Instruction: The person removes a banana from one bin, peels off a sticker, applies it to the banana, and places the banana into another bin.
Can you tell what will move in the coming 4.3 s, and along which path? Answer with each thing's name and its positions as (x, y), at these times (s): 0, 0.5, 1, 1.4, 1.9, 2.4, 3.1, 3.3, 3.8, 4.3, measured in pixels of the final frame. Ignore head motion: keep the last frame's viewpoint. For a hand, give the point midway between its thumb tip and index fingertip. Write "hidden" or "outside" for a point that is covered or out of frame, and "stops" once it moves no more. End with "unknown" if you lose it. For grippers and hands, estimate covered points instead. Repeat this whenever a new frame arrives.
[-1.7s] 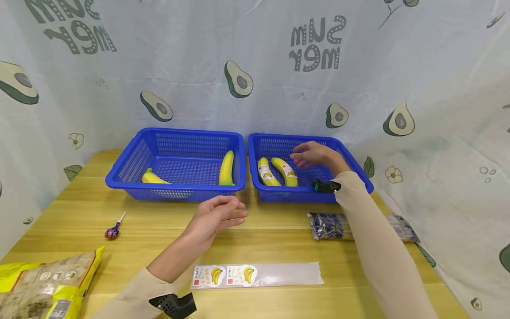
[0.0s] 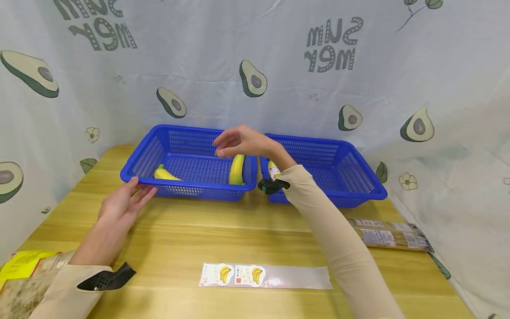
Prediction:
yellow banana: (167, 175) (167, 175) (168, 173) (185, 172) (189, 167) (189, 167) (189, 168) (187, 167) (192, 158) (205, 156)
right hand: (225, 151) (197, 161) (170, 172) (181, 170) (203, 154) (206, 161) (210, 166) (208, 162) (213, 152) (229, 151)

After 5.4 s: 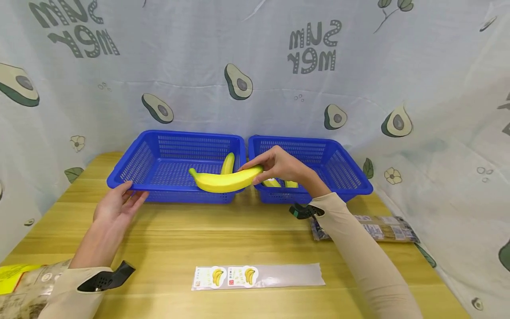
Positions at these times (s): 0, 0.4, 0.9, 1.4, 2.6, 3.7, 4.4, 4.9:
yellow banana: (227, 183) (233, 188) (238, 194) (240, 204) (247, 226) (251, 225) (249, 215) (249, 215)
banana picture sticker: (243, 276) (243, 276) (243, 276) (243, 276) (243, 276) (262, 252) (261, 246) (261, 241)
white sticker backing strip: (258, 276) (258, 276) (258, 276) (258, 276) (257, 276) (271, 254) (270, 247) (269, 242)
left hand: (136, 180) (161, 185) (208, 211) (232, 242) (234, 282) (256, 253) (253, 245) (254, 243)
right hand: (256, 177) (263, 183) (269, 189) (272, 200) (276, 224) (276, 228) (276, 220) (265, 232)

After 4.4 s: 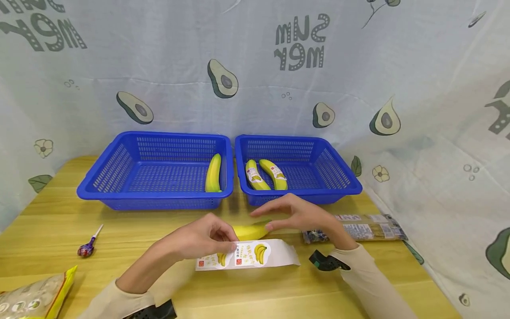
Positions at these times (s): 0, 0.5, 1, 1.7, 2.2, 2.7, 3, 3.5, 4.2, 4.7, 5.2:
banana picture sticker: (253, 254) (253, 249) (252, 243) (252, 243) (251, 241) (253, 241) (259, 244) (262, 241) (264, 241) (260, 240) (257, 238)
white sticker backing strip: (263, 253) (262, 249) (259, 244) (260, 244) (259, 241) (255, 239) (256, 239) (255, 252) (257, 269) (255, 277) (256, 276)
left hand: (246, 254) (246, 252) (247, 240) (248, 241) (246, 237) (243, 237) (243, 238) (241, 251) (231, 271) (232, 274) (240, 267)
right hand: (268, 225) (257, 240) (251, 242) (255, 242) (262, 238) (266, 240) (271, 238) (277, 239) (276, 237) (274, 237) (268, 234)

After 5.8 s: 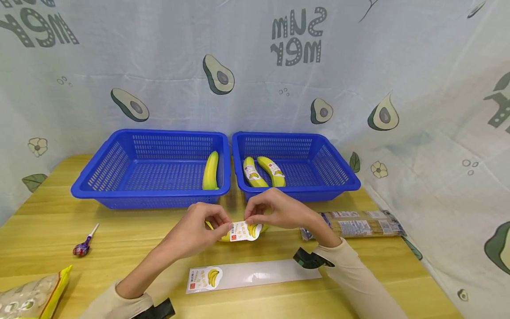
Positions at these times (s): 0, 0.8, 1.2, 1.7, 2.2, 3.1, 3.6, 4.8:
yellow banana: (235, 232) (235, 232) (235, 232) (235, 232) (235, 232) (237, 235) (240, 236) (251, 247)
banana picture sticker: (245, 230) (241, 229) (240, 229) (240, 230) (240, 231) (238, 233) (240, 234) (255, 242)
left hand: (239, 230) (234, 228) (233, 230) (233, 231) (232, 232) (240, 236) (238, 235) (250, 235)
right hand: (256, 225) (256, 223) (256, 223) (255, 224) (255, 225) (253, 233) (255, 235) (259, 236)

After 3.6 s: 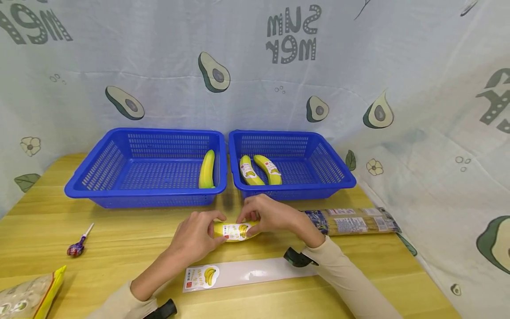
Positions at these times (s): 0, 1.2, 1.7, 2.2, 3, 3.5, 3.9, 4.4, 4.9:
yellow banana: (233, 231) (249, 237) (257, 224) (267, 191) (277, 158) (280, 155) (282, 156) (284, 161) (285, 165)
banana picture sticker: (237, 231) (251, 240) (260, 228) (268, 195) (273, 155) (277, 151) (278, 152) (281, 157) (283, 161)
left hand: (234, 233) (246, 232) (241, 216) (251, 203) (251, 190) stops
right hand: (252, 232) (255, 233) (265, 220) (277, 188) (285, 148) (288, 147) (290, 151) (293, 155) (294, 161)

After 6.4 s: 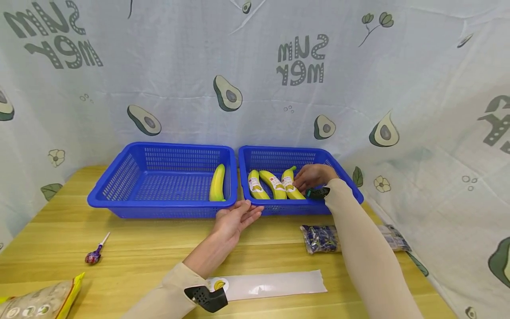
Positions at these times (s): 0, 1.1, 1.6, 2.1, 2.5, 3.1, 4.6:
yellow banana: (217, 183) (217, 183) (217, 183) (217, 183) (217, 183) (217, 183) (199, 189)
left hand: (259, 203) (262, 211) (253, 224) (220, 217) (173, 197) (135, 181) (118, 182)
right hand: (302, 188) (305, 188) (304, 179) (286, 167) (262, 154) (223, 159) (199, 173)

